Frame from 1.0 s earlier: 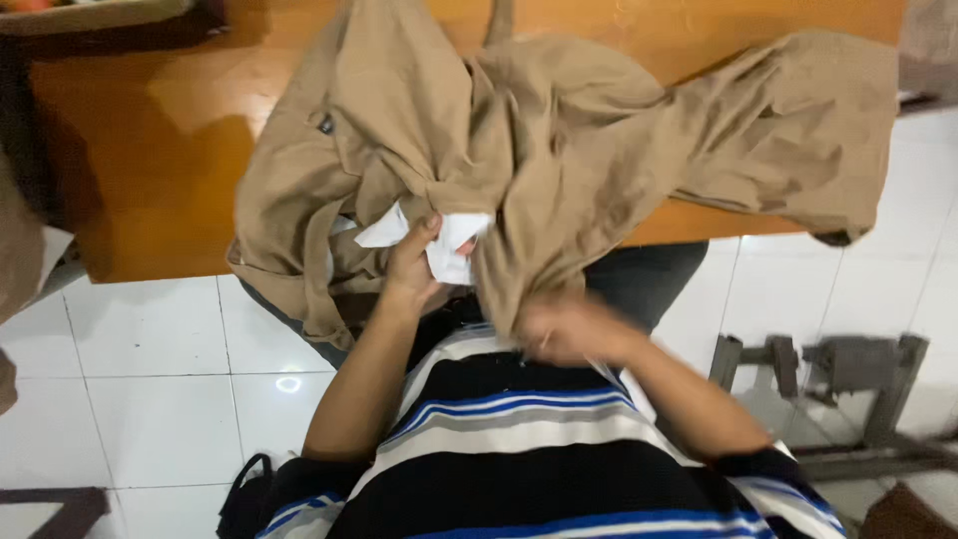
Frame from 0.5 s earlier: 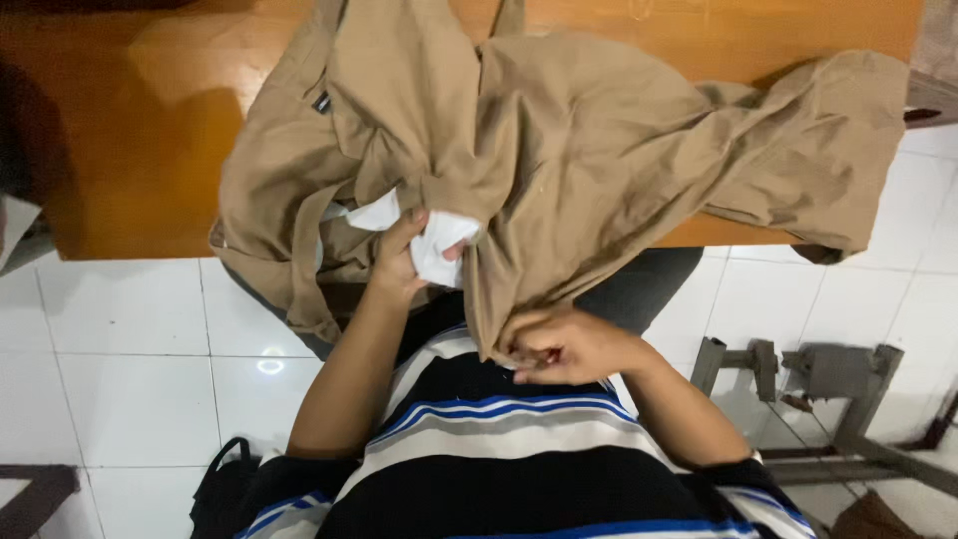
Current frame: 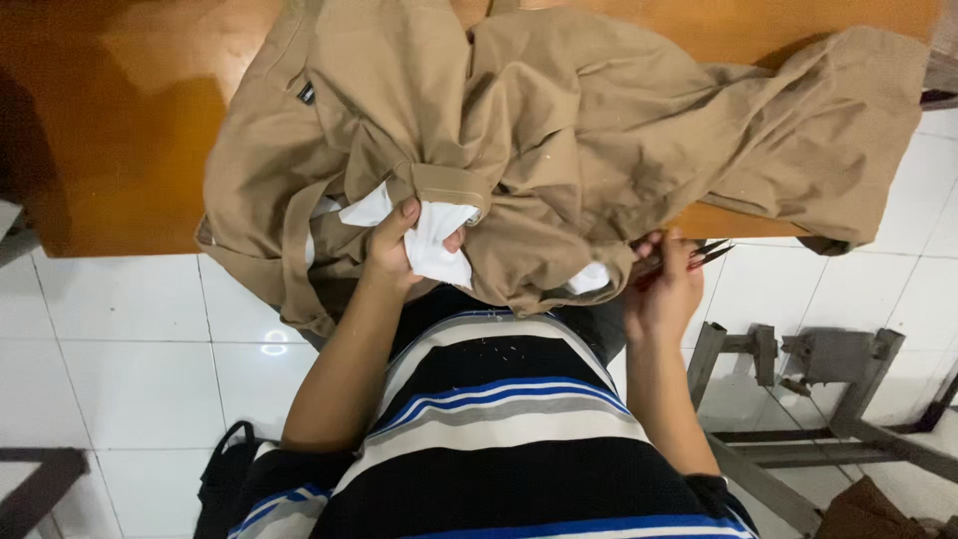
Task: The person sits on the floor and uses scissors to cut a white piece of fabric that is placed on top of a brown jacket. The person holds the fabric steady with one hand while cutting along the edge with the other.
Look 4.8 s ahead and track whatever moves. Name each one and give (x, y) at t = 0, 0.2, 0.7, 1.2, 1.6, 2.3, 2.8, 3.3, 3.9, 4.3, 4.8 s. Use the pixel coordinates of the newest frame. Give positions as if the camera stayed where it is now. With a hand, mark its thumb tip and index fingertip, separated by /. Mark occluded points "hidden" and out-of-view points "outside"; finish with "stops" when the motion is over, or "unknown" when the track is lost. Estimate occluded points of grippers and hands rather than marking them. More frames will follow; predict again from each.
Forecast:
brown garment with white lining: (516, 150) (519, 146) (546, 173) (547, 168) (546, 168) (543, 164) (547, 162) stops
small dark thread scissors: (698, 256) (714, 246) (780, 206) (613, 328) (657, 324) (652, 309) (651, 312) (649, 308) (557, 330) stops
left hand: (412, 202)/(447, 208) (425, 206)/(462, 213) (493, 261)/(521, 210) (491, 296)/(503, 244) (538, 302)/(520, 270) (557, 309)/(525, 287) (546, 328)/(539, 266) (539, 327)/(531, 270) (534, 329)/(532, 257) (535, 329)/(533, 261) (534, 320)/(522, 255)
right hand: (672, 226)/(669, 251) (563, 263)/(590, 265) (735, 163)/(749, 164) (536, 310)/(601, 352) (563, 306)/(631, 351) (559, 303)/(623, 335) (564, 306)/(628, 338) (564, 305)/(624, 334) (567, 338)/(562, 361) (563, 325)/(553, 353) (560, 330)/(561, 362)

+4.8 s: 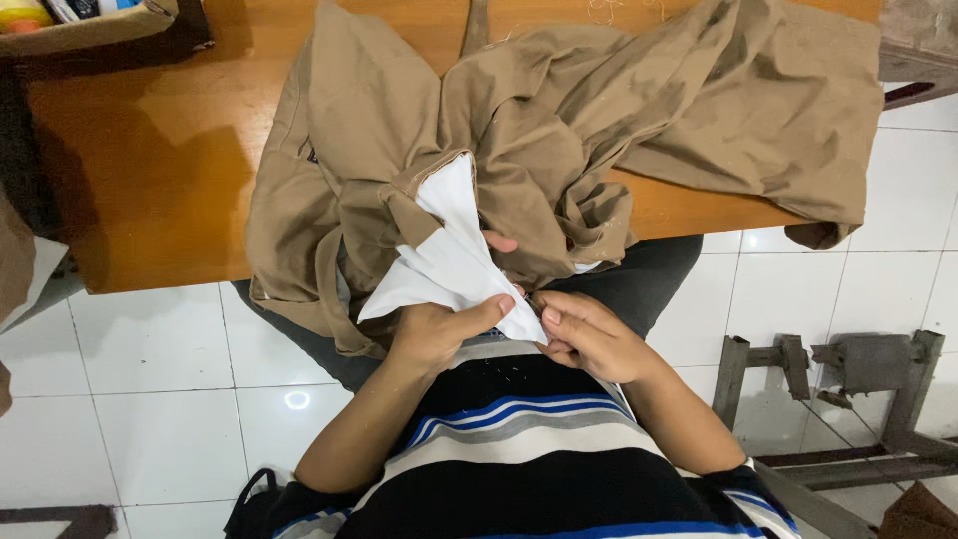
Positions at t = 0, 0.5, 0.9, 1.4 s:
small dark thread scissors: (537, 305) (545, 309) (553, 314) (554, 317)
right hand: (544, 309)/(549, 342) (557, 306)/(555, 333) (562, 318)/(559, 342) (558, 314)/(555, 342)

